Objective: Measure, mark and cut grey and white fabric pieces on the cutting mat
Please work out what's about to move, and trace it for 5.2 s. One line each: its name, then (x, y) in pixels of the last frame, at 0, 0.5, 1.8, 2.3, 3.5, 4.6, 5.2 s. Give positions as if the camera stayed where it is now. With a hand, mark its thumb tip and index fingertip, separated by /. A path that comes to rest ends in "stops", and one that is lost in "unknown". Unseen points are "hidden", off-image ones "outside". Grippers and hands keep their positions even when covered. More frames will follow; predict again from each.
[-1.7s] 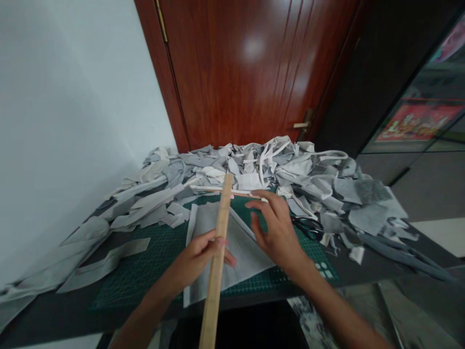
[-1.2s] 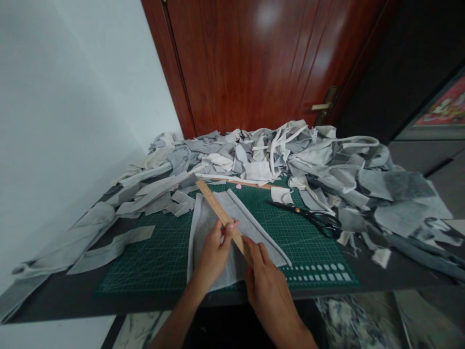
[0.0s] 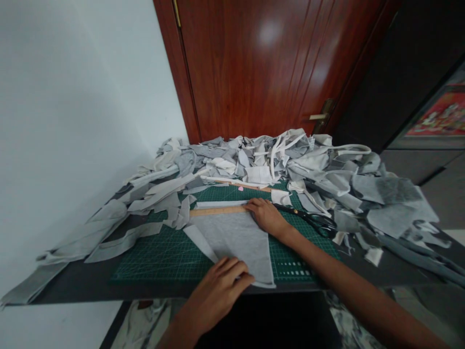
wooden ruler: (230, 209) (229, 211) (229, 199) stops
wooden ruler: (247, 187) (247, 187) (247, 187) (247, 187) (247, 187) (247, 187) (238, 183)
grey fabric panel: (236, 238) (236, 239) (224, 237) (225, 236) (225, 232) (229, 233) (224, 231)
left hand: (245, 286)/(254, 288) (213, 227)/(214, 231) (206, 250)/(200, 260) (205, 250)/(200, 260) (205, 249)/(201, 260) (205, 255)/(207, 262) (204, 259)/(206, 270)
right hand: (252, 211)/(243, 208) (233, 211)/(232, 210) (233, 198)/(231, 200) (232, 197)/(230, 198) (232, 195)/(230, 194) (244, 187)/(242, 187) (243, 184)/(241, 181)

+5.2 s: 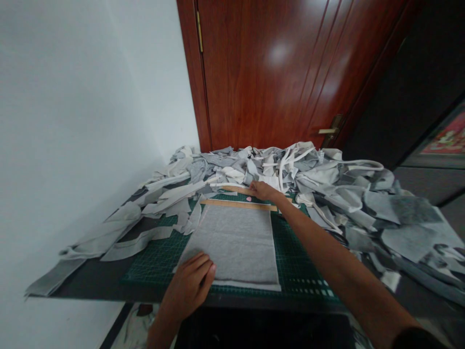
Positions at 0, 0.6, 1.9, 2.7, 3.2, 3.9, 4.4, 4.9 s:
wooden ruler: (248, 192) (245, 244) (235, 280) (236, 275) (232, 262) (233, 273) (234, 276) (234, 278)
left hand: (213, 266)/(214, 277) (199, 264)/(199, 279) (227, 234)/(231, 228) (254, 210)/(255, 208) (252, 203)/(252, 202) stops
right hand: (251, 193)/(250, 190) (248, 240)/(237, 239) (225, 279)/(217, 276) (223, 277)/(216, 272) (223, 263)/(217, 261) (227, 268)/(217, 271) (226, 273)/(218, 277) (226, 277)/(219, 281)

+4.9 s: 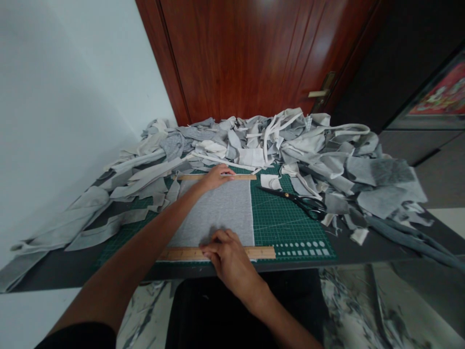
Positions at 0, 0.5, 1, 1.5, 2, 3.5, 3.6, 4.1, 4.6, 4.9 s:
left hand: (234, 178)/(234, 176) (234, 177)/(234, 176) (232, 177)/(234, 175) (232, 177)/(234, 175) (230, 178)/(233, 175) (224, 179)/(229, 176) (223, 177)/(228, 173) (218, 167)/(223, 171) (195, 186)/(204, 184) (198, 184)/(207, 185)
right hand: (205, 253)/(198, 258) (205, 252)/(198, 254) (208, 258)/(197, 248) (211, 257)/(196, 249) (211, 257)/(197, 248) (265, 162)/(262, 155) (274, 162)/(270, 159) (273, 169)/(268, 169) (238, 204)/(232, 205) (217, 260)/(207, 249)

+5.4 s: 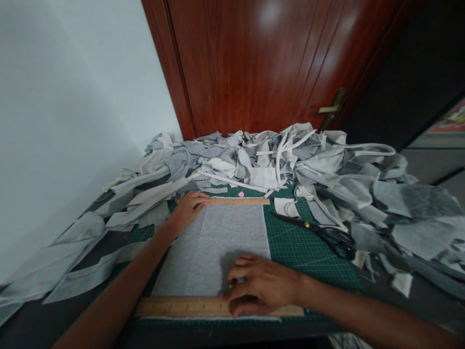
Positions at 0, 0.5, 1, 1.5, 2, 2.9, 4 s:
wooden ruler: (219, 308) (220, 306) (229, 307) (226, 306) stops
left hand: (208, 201)/(211, 202) (211, 198)/(212, 202) (210, 198)/(212, 201) (204, 205)/(214, 199) (208, 206)/(218, 199) (204, 200)/(212, 192) (170, 194)/(174, 185)
right hand: (232, 327)/(223, 304) (239, 339)/(222, 301) (249, 334)/(230, 302) (242, 320)/(232, 302) (246, 318)/(239, 291) (278, 210)/(272, 204) (278, 210)/(271, 208)

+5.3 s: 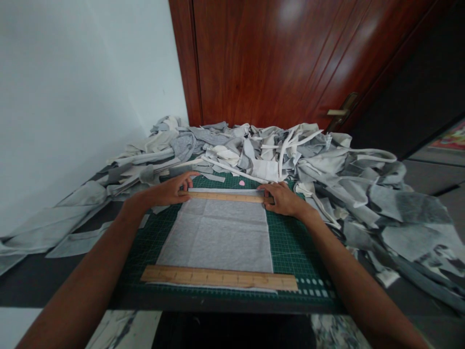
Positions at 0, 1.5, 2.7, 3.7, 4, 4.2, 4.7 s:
pink tailor's chalk: (242, 183) (242, 183) (200, 187) (189, 187) (190, 187) (191, 187) (195, 187)
left hand: (191, 196)/(199, 176) (210, 190)/(216, 194) (199, 188)/(200, 185) (194, 187)/(195, 189) stops
right hand: (266, 203)/(257, 191) (248, 183)/(246, 181) (203, 190)/(201, 191) (190, 190)/(189, 190) (192, 190)/(190, 190) (192, 190)/(191, 190) (196, 190)/(195, 191)

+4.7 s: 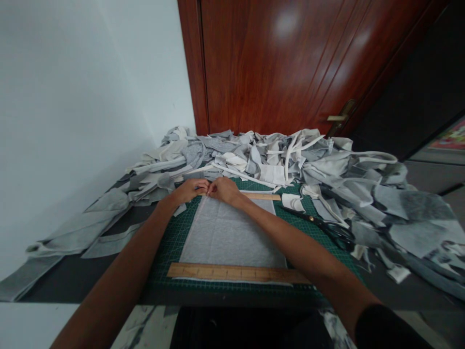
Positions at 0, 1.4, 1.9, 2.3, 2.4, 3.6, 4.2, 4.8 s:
pink tailor's chalk: (209, 191) (224, 193) (233, 193) (239, 193) (241, 194) (270, 196) (254, 193) (245, 195)
left hand: (209, 191)/(207, 194) (208, 190)/(216, 195) (208, 190)/(216, 195) (208, 190)/(215, 195) (208, 190)/(215, 195) (208, 190)/(214, 195) (226, 198)/(234, 200) (226, 203)/(241, 198)
right hand: (209, 194)/(207, 194) (226, 195)/(224, 195) (235, 195)/(233, 196) (241, 195)/(239, 195) (244, 195)/(242, 195) (272, 197)/(271, 198) (254, 194)/(253, 195) (246, 197)/(245, 197)

